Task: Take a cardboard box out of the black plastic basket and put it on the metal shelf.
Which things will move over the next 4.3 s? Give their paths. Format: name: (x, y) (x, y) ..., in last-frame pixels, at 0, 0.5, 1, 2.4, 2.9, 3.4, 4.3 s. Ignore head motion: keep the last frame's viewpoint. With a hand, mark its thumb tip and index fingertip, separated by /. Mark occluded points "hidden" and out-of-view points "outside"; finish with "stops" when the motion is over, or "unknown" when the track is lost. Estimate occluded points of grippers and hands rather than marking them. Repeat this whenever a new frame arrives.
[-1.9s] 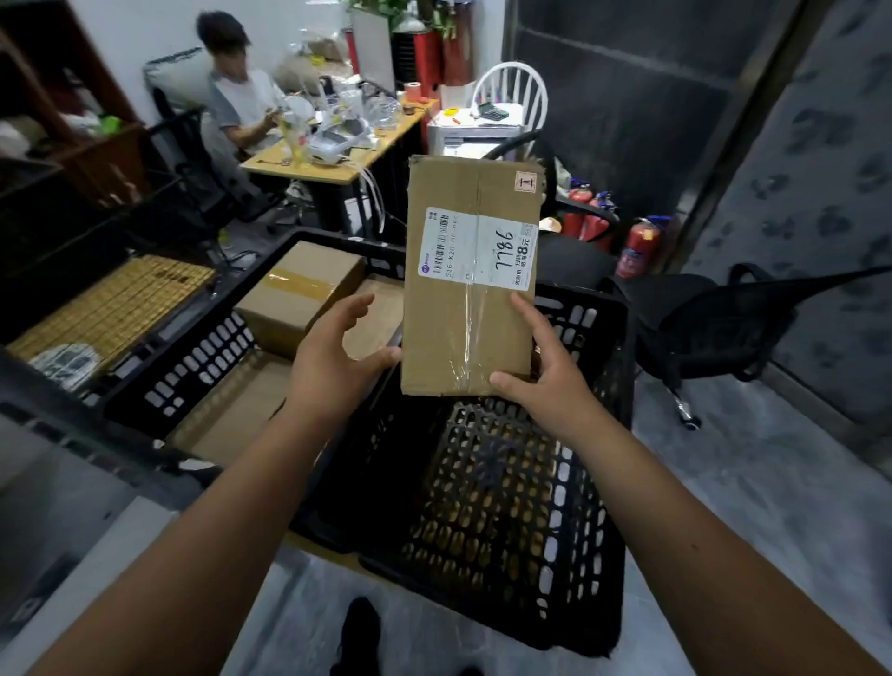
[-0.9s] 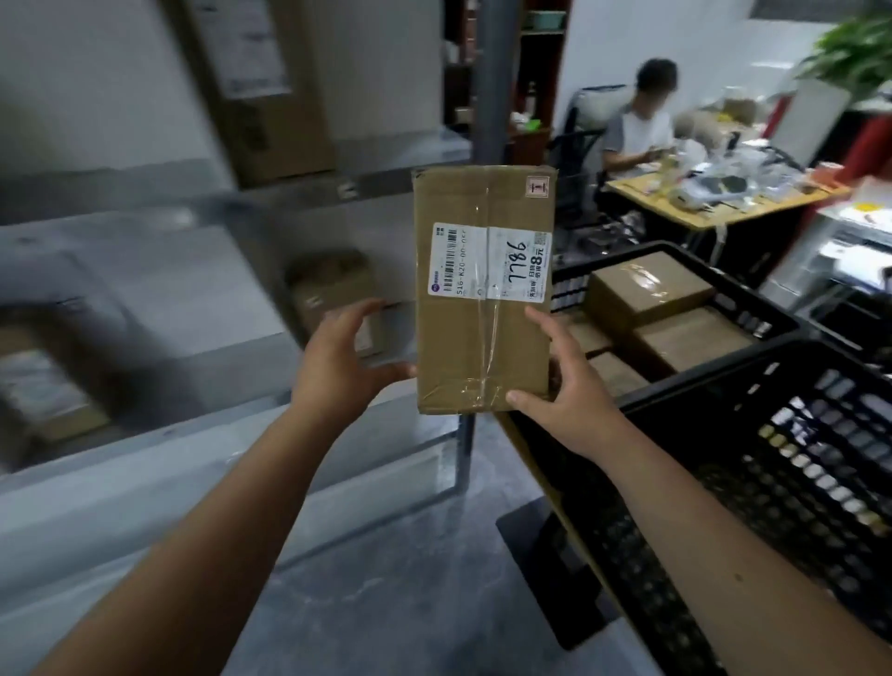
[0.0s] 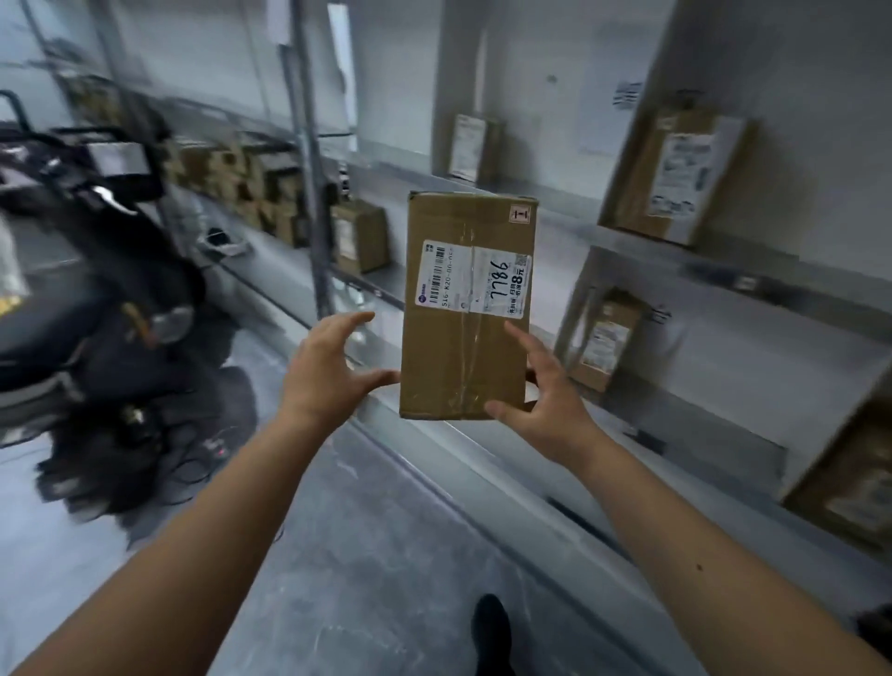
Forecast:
tall cardboard box with white label marked 7786: (467, 307) (326, 254) (308, 176) (325, 83) (338, 79) (340, 82) (349, 83)
left hand: (400, 378)/(370, 316) (282, 325)/(241, 281) (279, 234)/(241, 194) (311, 125)/(303, 76) (323, 119)/(318, 77) (329, 121)/(328, 78) (333, 131)/(333, 89)
right hand: (483, 403)/(505, 323) (360, 336)/(362, 267) (338, 242)/(334, 187) (337, 138)/(341, 93) (349, 134)/(350, 89) (347, 137)/(345, 90) (354, 139)/(360, 101)

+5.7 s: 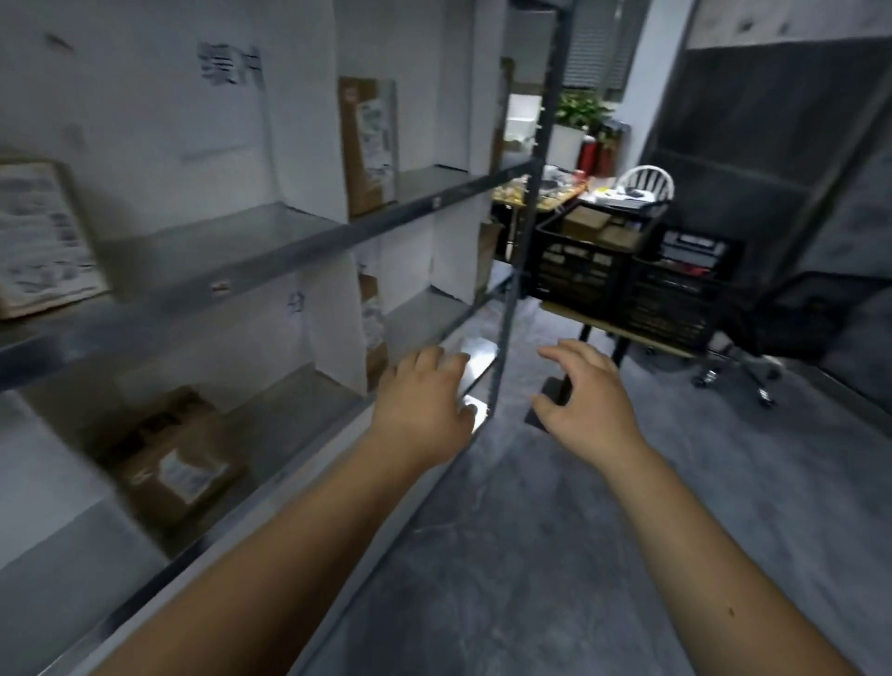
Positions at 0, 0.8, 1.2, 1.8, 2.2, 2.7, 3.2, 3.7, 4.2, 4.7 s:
small cardboard box with white label marked 1-2: hidden hidden (603, 249) (603, 249) (603, 249) (603, 249) (603, 249) (596, 250) (596, 241) (611, 215)
left hand: (474, 405)/(463, 354) (583, 286)/(578, 259) (586, 277)/(581, 257) (616, 257)/(609, 242) (618, 248)/(609, 236) (597, 227)/(593, 221) (589, 240)/(590, 238) (579, 245)/(583, 242) (580, 241)/(589, 236) (598, 221)/(599, 209)
right hand: (536, 397)/(540, 353) (615, 297)/(625, 277) (615, 285)/(626, 270) (635, 263)/(641, 253) (635, 251)/(638, 240) (620, 234)/(622, 226) (600, 254)/(603, 255) (595, 260)/(598, 248) (598, 233)/(600, 232) (616, 198)/(626, 210)

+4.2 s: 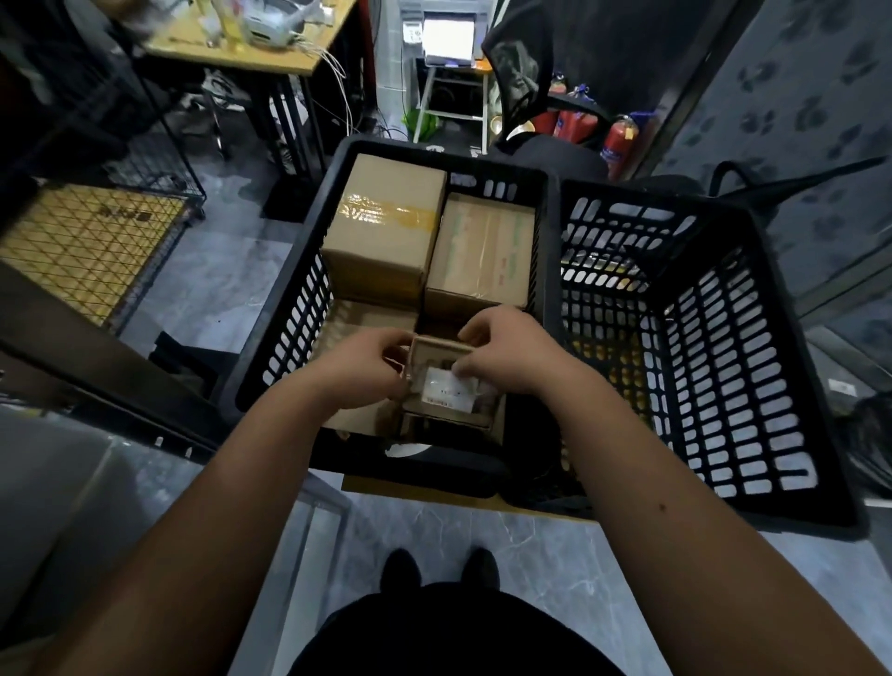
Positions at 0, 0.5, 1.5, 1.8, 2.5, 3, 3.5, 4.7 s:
small cardboard box with white label marked 1-2: (452, 383) (477, 306) (458, 283) (455, 279) (446, 269) (446, 274) (450, 259) (444, 258)
left hand: (405, 394)/(426, 349) (442, 353)/(433, 285) (433, 283)/(378, 223) (424, 266)/(395, 237) (387, 291)/(372, 258) (411, 322)/(388, 222) (405, 315)/(391, 213) (385, 338)/(391, 258)
right hand: (452, 370)/(456, 337) (484, 248)/(517, 258) (506, 235)/(484, 227) (504, 267)/(483, 231) (495, 261)/(503, 242) (528, 216)/(506, 204) (557, 219)/(530, 229) (475, 305)/(489, 214)

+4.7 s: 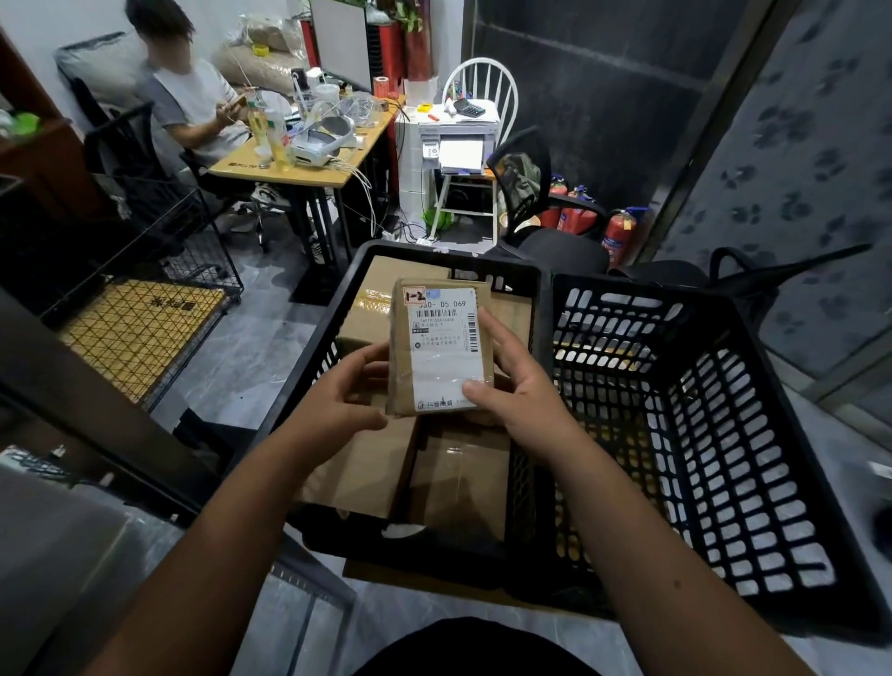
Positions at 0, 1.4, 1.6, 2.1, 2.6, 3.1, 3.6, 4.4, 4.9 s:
small cardboard box with white label marked 1-2: (440, 347) (439, 362) (458, 374) (396, 515) outside hidden hidden hidden hidden
left hand: (386, 419)/(395, 347) (403, 402)/(340, 342) (417, 413)/(344, 368) (358, 595)/(247, 596) unknown
right hand: (468, 389)/(478, 310) (467, 402)/(461, 312) (489, 412)/(476, 319) (450, 522)/(403, 442) outside unknown

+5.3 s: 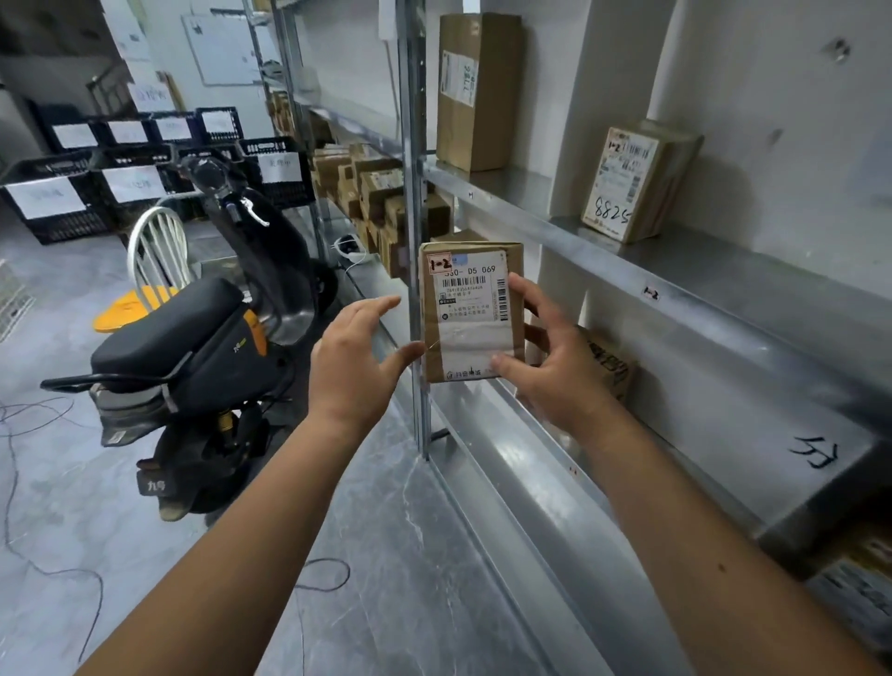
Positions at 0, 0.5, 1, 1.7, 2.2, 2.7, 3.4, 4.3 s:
small cardboard box with white label marked 1-2: (472, 312) (590, 255) (704, 244) (815, 263) (832, 258) (843, 263) stops
left hand: (422, 342)/(391, 297) (521, 258)/(510, 209) (588, 231)/(595, 184) (692, 247)/(704, 187) (715, 240)/(752, 177) (704, 245)/(747, 178) (634, 347)/(658, 307) outside
right hand: (490, 359)/(508, 277) (580, 280)/(614, 200) (641, 267)/(700, 184) (752, 294)/(845, 188) (778, 295)/(872, 179) (764, 292)/(846, 194) (668, 378)/(726, 337) outside

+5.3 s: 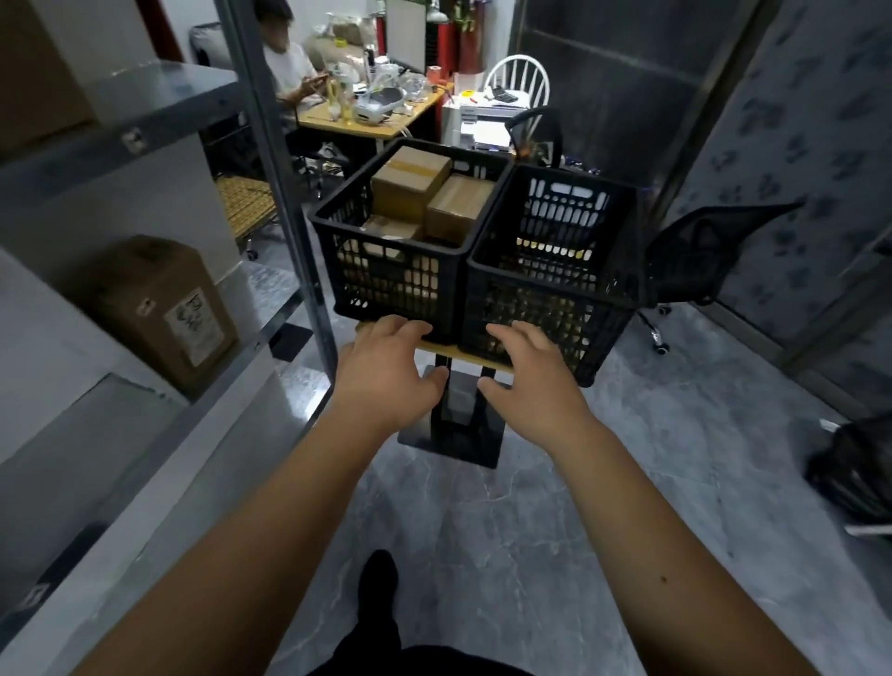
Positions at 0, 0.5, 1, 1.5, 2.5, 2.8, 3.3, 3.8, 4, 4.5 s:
cardboard box with yellow tape stripe: (410, 180) (410, 180) (410, 180) (410, 180) (413, 174) (414, 169) (418, 131) (454, 122) (465, 124) (490, 114)
left hand: (444, 362)/(426, 319) (405, 260)/(397, 229) (393, 213)/(388, 189) (388, 190)/(385, 166) (389, 182)/(394, 168) (391, 176)/(400, 157) (390, 145)/(406, 118) (427, 151)/(424, 96) (435, 145)/(419, 96) (461, 145)/(446, 116)
right hand: (483, 377)/(491, 323) (430, 277)/(442, 239) (414, 230)/(428, 198) (417, 191)/(426, 168) (416, 199)/(423, 171) (417, 194)/(420, 170) (417, 160)/(424, 131) (447, 163)/(495, 114) (458, 162)/(499, 124) (489, 155)/(530, 105)

